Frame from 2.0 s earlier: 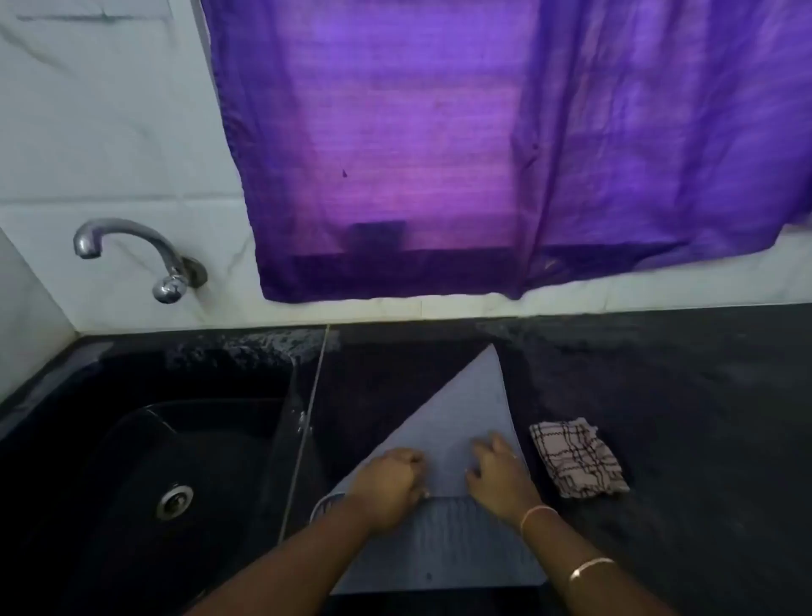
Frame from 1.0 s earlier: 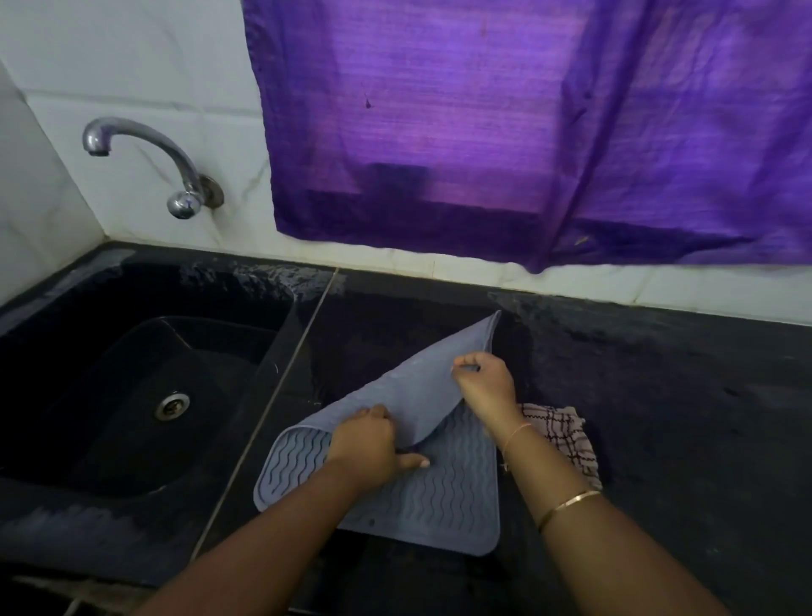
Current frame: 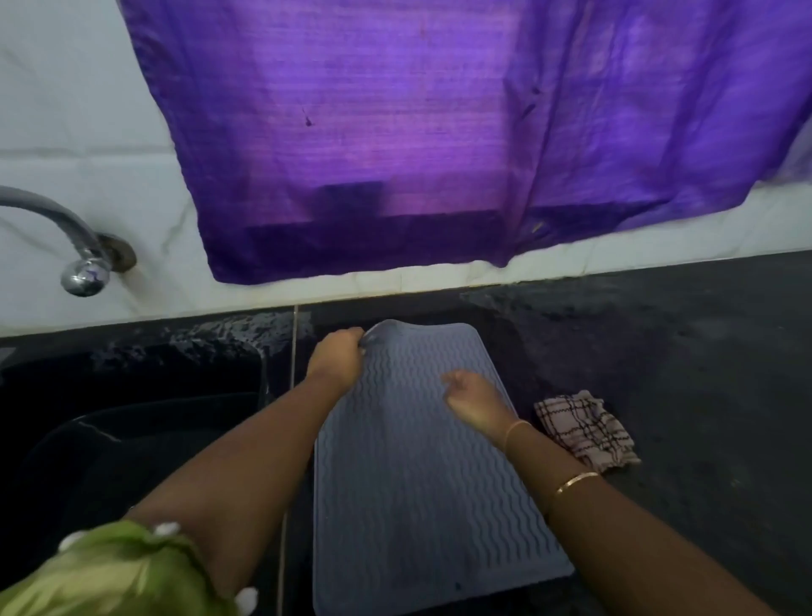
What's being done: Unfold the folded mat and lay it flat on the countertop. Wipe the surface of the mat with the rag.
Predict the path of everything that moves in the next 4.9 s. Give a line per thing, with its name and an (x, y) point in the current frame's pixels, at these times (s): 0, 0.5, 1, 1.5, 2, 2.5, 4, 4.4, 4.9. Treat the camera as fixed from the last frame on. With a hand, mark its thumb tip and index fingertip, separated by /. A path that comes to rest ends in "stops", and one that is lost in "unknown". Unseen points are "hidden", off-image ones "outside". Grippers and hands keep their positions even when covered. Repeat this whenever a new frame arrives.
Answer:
checkered rag: (587, 431) (587, 431) (593, 428) (486, 362) (386, 303) (350, 338) (321, 337) (322, 358) (320, 393)
left hand: (360, 345)/(361, 350) (362, 411)/(343, 369) (407, 437)/(398, 411) (352, 446)/(341, 417) (337, 445)/(322, 379) (336, 445)/(324, 379) (339, 445)/(326, 375) (340, 441)/(328, 377) (332, 473)/(334, 402)
right hand: (450, 389)/(444, 381) (478, 406)/(474, 404) (551, 422)/(565, 409) (489, 343)/(486, 341) (403, 286)/(393, 273) (338, 356)/(335, 326) (337, 341)/(329, 330) (331, 361)/(326, 349) (328, 398)/(321, 391)

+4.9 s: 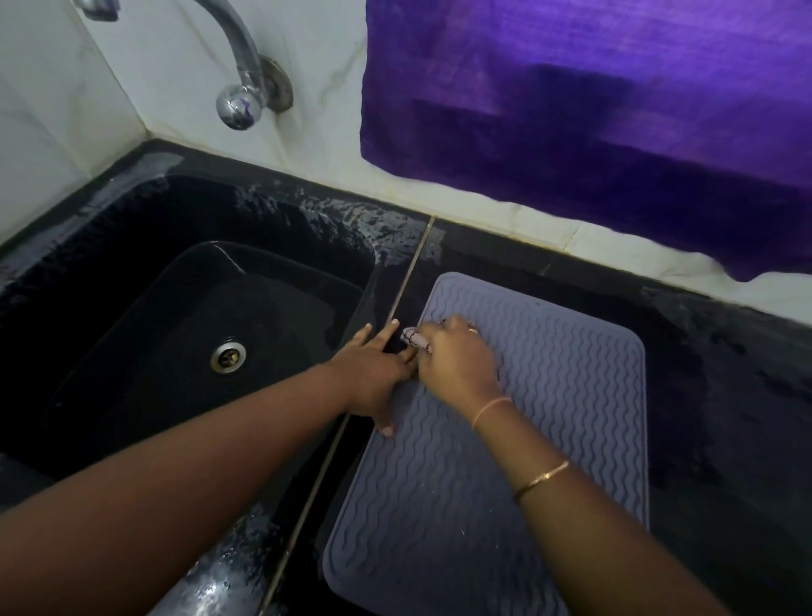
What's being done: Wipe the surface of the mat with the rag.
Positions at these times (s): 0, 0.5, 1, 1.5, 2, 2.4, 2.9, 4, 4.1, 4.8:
checkered rag: (417, 339) (450, 297) (433, 325) (396, 404) (389, 416) (410, 382) (381, 427) (351, 515) (376, 459) (376, 490)
left hand: (395, 430)/(428, 352) (395, 425)/(424, 351) (394, 437)/(406, 394) (388, 479)/(403, 414) (374, 503)/(397, 438) (369, 499)/(354, 426) (372, 506)/(356, 406) (346, 560)/(339, 428) (345, 563)/(353, 444) (343, 566)/(372, 446)
right hand: (423, 347)/(419, 333) (452, 288)/(448, 275) (444, 330)/(430, 316) (398, 413)/(393, 388) (390, 428)/(390, 404) (415, 380)/(411, 362) (395, 433)/(389, 412) (368, 528)/(362, 503) (392, 465)/(384, 442) (386, 496)/(366, 470)

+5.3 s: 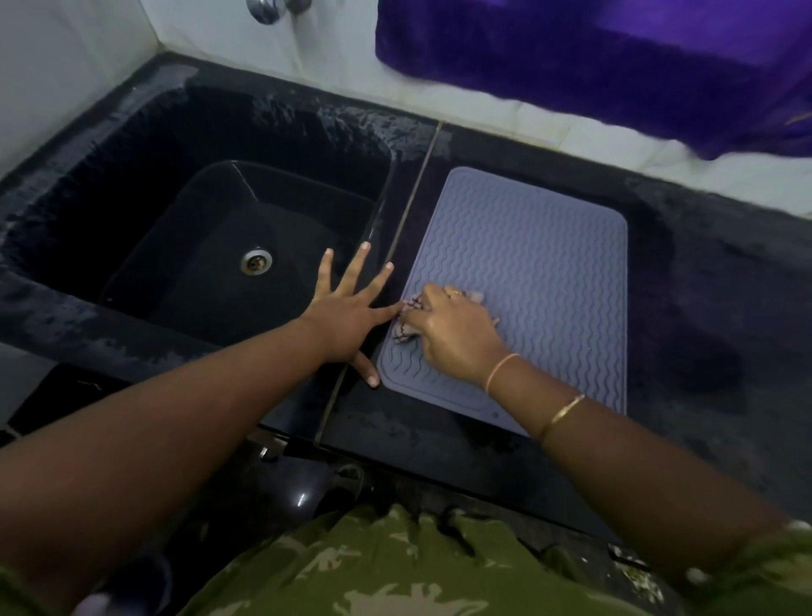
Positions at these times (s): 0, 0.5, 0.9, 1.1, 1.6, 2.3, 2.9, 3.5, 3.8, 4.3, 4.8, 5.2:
checkered rag: (414, 316) (437, 308) (437, 310) (440, 313) (445, 304) (447, 297) (448, 289) (481, 297) (493, 223) (500, 200) (505, 203) (525, 199)
left hand: (381, 380)/(404, 293) (398, 355)/(408, 297) (397, 350)/(397, 313) (397, 350)/(392, 314) (399, 348)/(395, 309) (397, 349)/(397, 310) (397, 349)/(398, 310) (406, 309)/(438, 225) (405, 308)/(438, 232) stops
right hand: (425, 330)/(410, 315) (446, 342)/(434, 326) (439, 350)/(431, 329) (432, 349)/(423, 330) (446, 342)/(442, 326) (444, 326)/(444, 308) (452, 309)/(454, 296) (452, 306)/(453, 292) (481, 215)/(489, 201) (469, 195)/(469, 174) (476, 181)/(476, 170) (506, 189)/(505, 171)

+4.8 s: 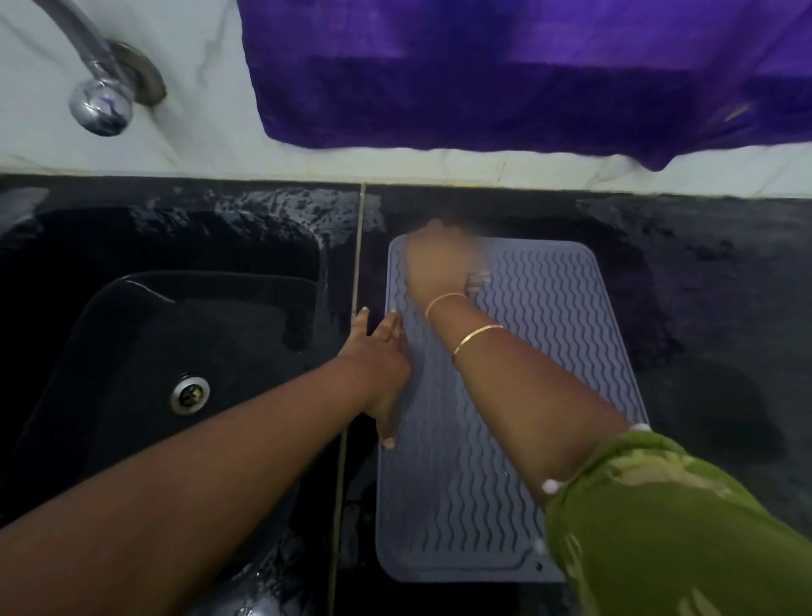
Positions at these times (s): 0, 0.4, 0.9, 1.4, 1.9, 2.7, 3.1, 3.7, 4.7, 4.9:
checkered rag: (463, 269) (482, 258) (436, 337) (444, 362) (468, 368) (456, 432) (456, 509) (457, 539) (472, 441) (499, 287)
left hand: (386, 444)/(402, 334) (388, 443)/(403, 331) (387, 443)/(404, 333) (387, 441)/(402, 329) (388, 444)/(408, 339) (392, 437)/(396, 355) (394, 439)/(394, 364) (395, 442)/(392, 366) (404, 417)/(391, 375) (409, 382)/(422, 310)
right hand: (424, 254)/(419, 238) (459, 253)/(452, 231) (443, 354)/(432, 343) (430, 380)/(423, 377) (439, 370)/(428, 361) (441, 449)/(431, 447) (461, 536)/(438, 530) (452, 572)/(433, 566) (480, 438)/(449, 432) (492, 293)/(475, 275)

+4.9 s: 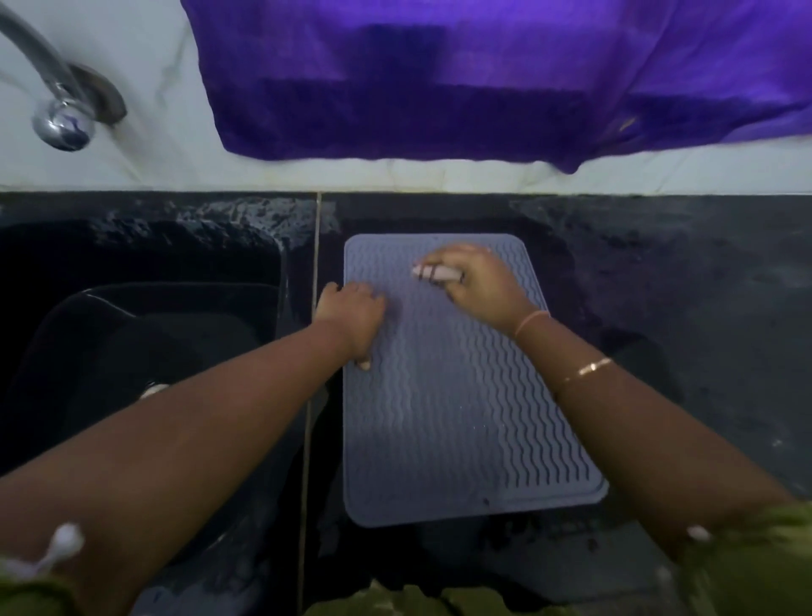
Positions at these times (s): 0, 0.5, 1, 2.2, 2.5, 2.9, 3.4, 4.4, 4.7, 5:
checkered rag: (439, 273) (399, 242) (407, 231) (428, 416) (413, 345) (423, 418) (455, 408) (436, 413) (438, 391) (418, 399)
left hand: (367, 363)/(376, 300) (365, 368)/(375, 289) (364, 367)/(371, 287) (372, 366)/(369, 291) (368, 362)/(363, 325) (366, 357)/(364, 328) (367, 362)/(376, 319) (369, 419)/(372, 313) (367, 419)/(381, 331) (371, 422)/(377, 336)
right hand: (433, 279)/(419, 264) (409, 263)/(392, 232) (427, 239)/(420, 214) (434, 450)/(421, 411) (434, 354)/(421, 333) (441, 440)/(411, 411) (439, 420)/(426, 411) (415, 472)/(420, 444) (424, 403)/(429, 386) (411, 413)/(424, 400)

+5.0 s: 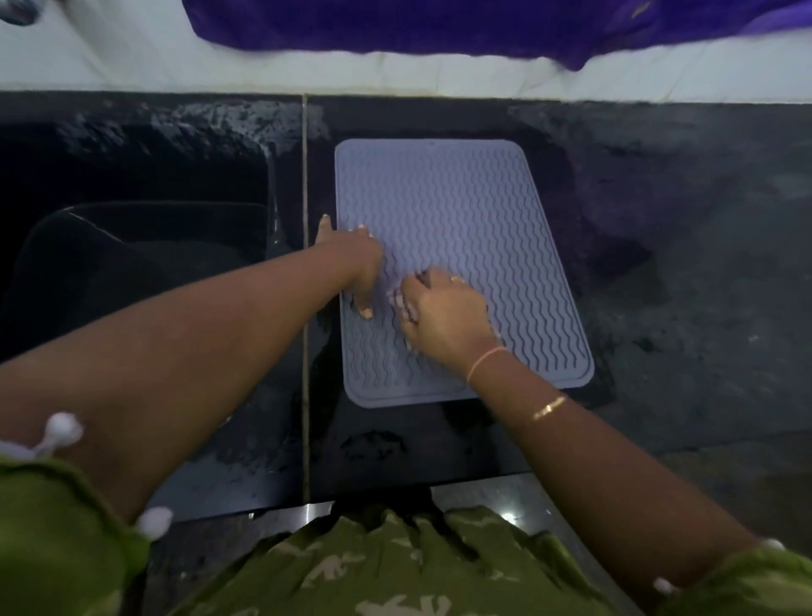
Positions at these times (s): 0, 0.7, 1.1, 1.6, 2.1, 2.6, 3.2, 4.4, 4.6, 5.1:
checkered rag: (412, 298) (419, 311) (419, 291) (450, 299) (441, 156) (429, 199) (444, 226) (466, 273) (456, 242) (501, 334)
left hand: (367, 321)/(370, 243) (362, 319)/(374, 239) (362, 322)/(379, 242) (378, 304)/(390, 223) (410, 301)/(409, 214) (411, 299)/(413, 223) (414, 302)/(415, 221) (412, 301)/(409, 215) (412, 300)/(410, 218) (415, 302)/(422, 208)
right hand: (406, 311)/(419, 299) (409, 320)/(424, 316) (420, 307)/(433, 293) (433, 263)/(444, 281) (414, 133)/(419, 131) (426, 218)/(422, 198) (442, 267)/(435, 247) (465, 281)/(466, 272) (460, 249)/(462, 237) (505, 345)/(502, 335)

